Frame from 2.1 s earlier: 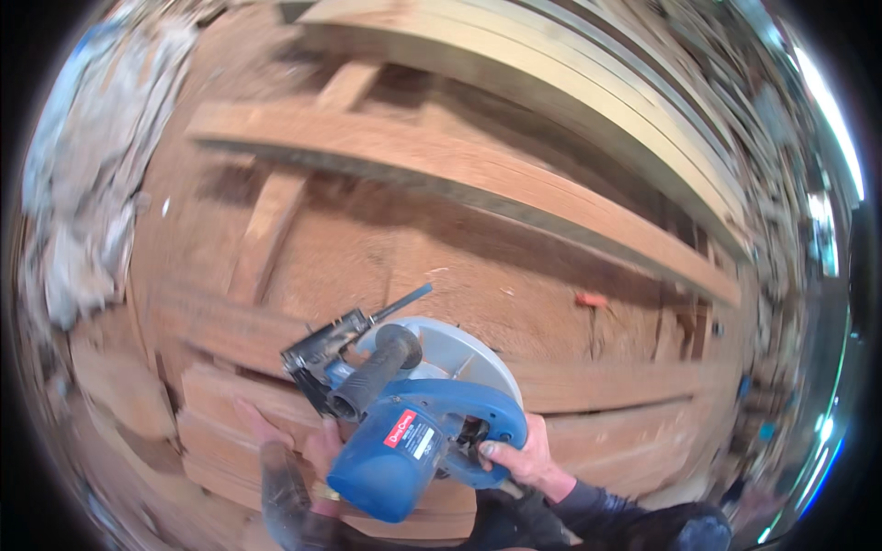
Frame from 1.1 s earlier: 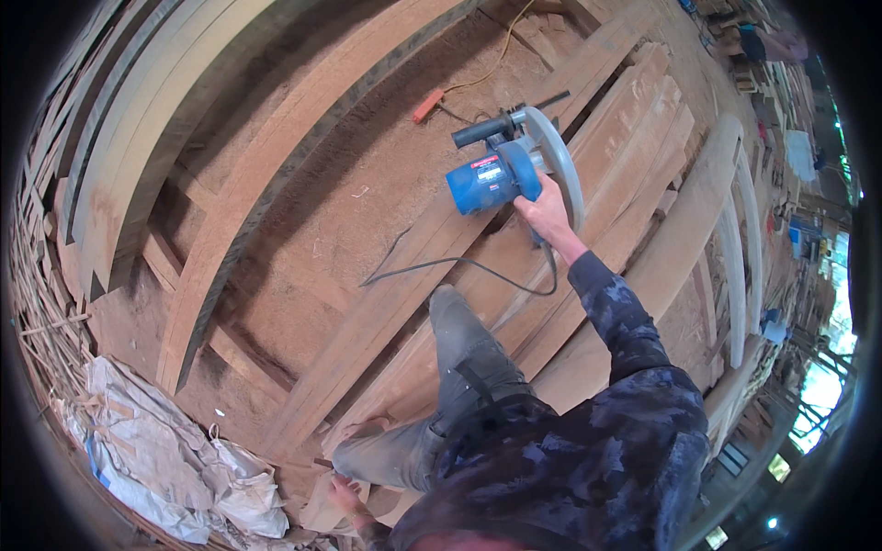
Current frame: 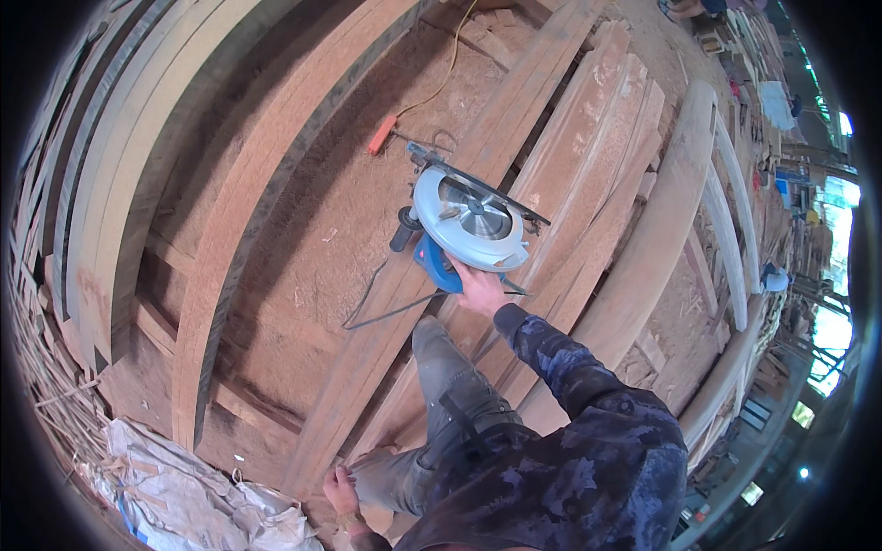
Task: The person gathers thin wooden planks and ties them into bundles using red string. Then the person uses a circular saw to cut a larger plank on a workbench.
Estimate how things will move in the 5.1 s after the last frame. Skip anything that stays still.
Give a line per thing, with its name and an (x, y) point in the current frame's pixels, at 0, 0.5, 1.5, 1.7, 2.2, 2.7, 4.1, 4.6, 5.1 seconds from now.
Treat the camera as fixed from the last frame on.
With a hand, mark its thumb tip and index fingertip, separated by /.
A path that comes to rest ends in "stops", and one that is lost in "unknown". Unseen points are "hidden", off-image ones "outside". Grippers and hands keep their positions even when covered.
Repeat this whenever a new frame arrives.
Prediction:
yellow extension cord with orange socket: (453, 58) (453, 58) (453, 58) (453, 58) (453, 58) (453, 58) (453, 58) (453, 58) (469, 21)
left hand: (337, 467)/(346, 470) (316, 462)/(322, 465) (264, 414)/(266, 416) (208, 368)/(214, 369) (257, 394)/(263, 397) (235, 402)/(245, 404) (231, 85)/(224, 90) (298, 19)/(300, 26) outside
right hand: (458, 289)/(448, 251) (445, 301)/(436, 261) (467, 306)/(490, 278) (482, 356)/(498, 344) (477, 429)/(485, 418) (405, 372)/(411, 359) (416, 193)/(418, 194) (469, 82)/(471, 91) (472, 6)/(469, 14)

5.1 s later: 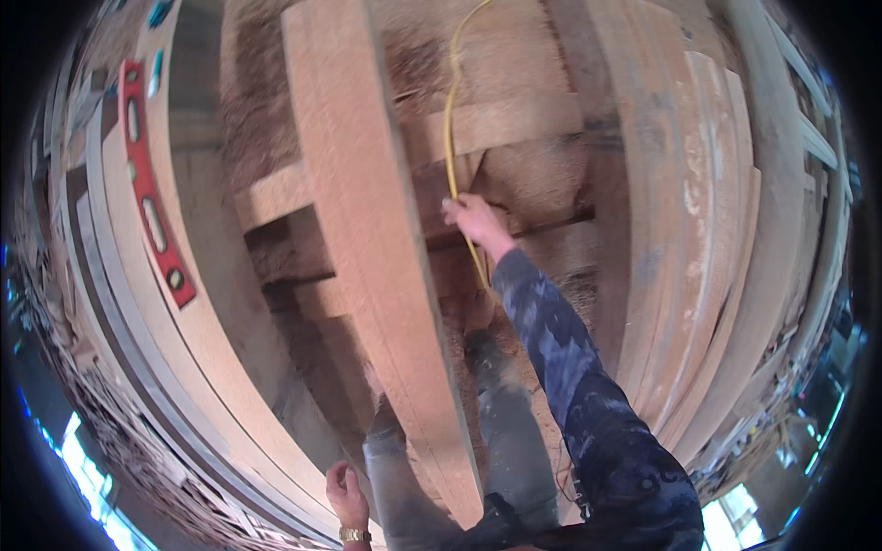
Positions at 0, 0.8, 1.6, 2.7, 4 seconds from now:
yellow extension cord with orange socket: (453, 186) (588, 168) stops
left hand: (348, 473)/(346, 466) (292, 102)/(295, 123) (278, 93)/(279, 137) (264, 125)/(278, 168) (246, 196)/(287, 199)
right hand: (450, 203)/(454, 206) outside outside outside outside

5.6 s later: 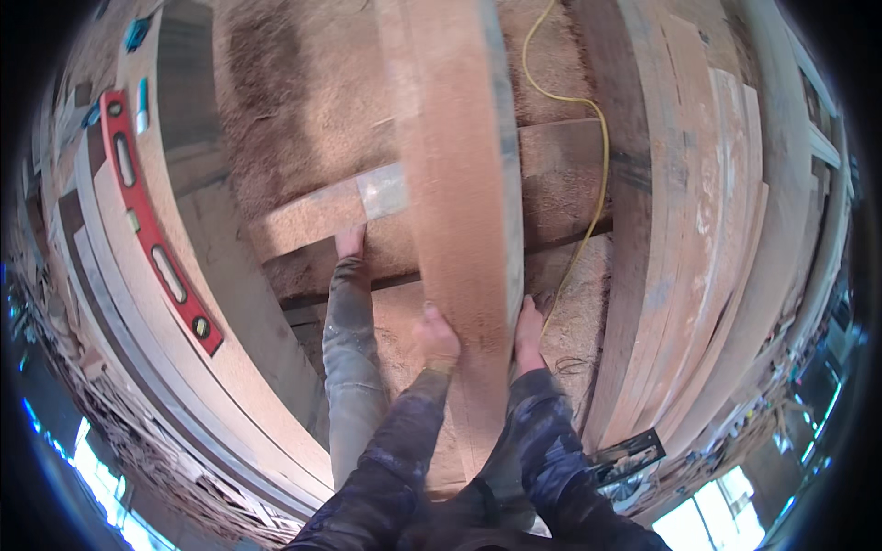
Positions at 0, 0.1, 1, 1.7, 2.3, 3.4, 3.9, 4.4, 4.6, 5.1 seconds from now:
blue and silver circular saw: (627, 466) (627, 466) (627, 466) (627, 466) (627, 466) (627, 466) (623, 468) (617, 462) (609, 473) (617, 494)
long reddish wooden beam with one grey side: (466, 275) (463, 275) (571, 542) stops
left hand: (444, 304)/(451, 307) (425, 305)/(436, 310) (248, 316)/(261, 307) (440, 328)/(409, 313) (637, 349)/(621, 336) (582, 488)/(571, 484) (593, 473)/(579, 458) (602, 477)/(596, 465) (601, 492)/(605, 479) (605, 490)/(610, 473)
right hand: (531, 291)/(517, 296) (529, 298)/(522, 302) (486, 375)/(474, 372) (503, 432)/(493, 421) (429, 496)/(422, 485) (484, 537)/(480, 532) (625, 497)/(631, 489) (627, 460)/(635, 451) (603, 481)/(605, 474) (603, 484)/(599, 480)

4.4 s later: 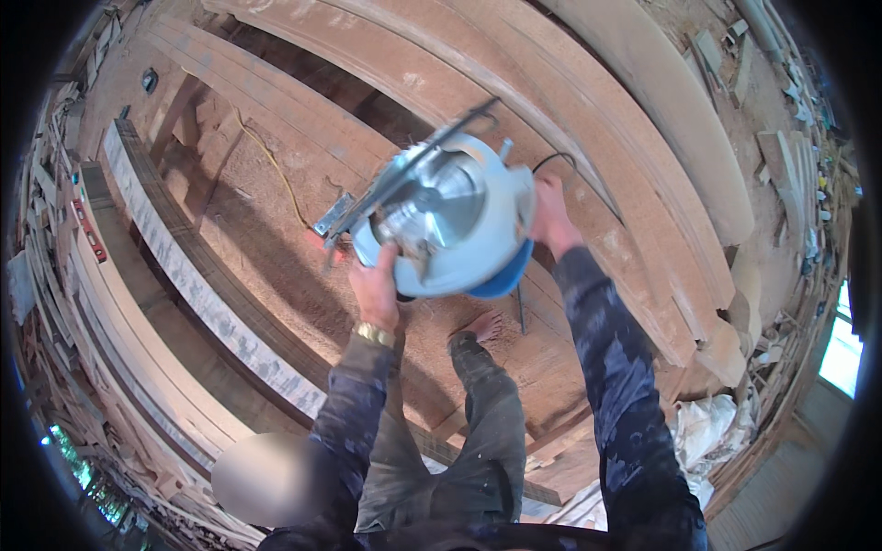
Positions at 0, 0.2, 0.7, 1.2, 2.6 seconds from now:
blue and silver circular saw: (441, 216) (494, 260) (508, 271) (522, 273) (503, 271)
left hand: (395, 244)/(380, 235) (454, 285)/(416, 249) (442, 272)/(429, 236) (414, 263)/(404, 227) (363, 195)/(372, 184)
right hand: (503, 214)/(508, 193) (535, 295)/(537, 284) (569, 312)/(561, 310) (593, 293)/(576, 291) (583, 308)/(583, 295)

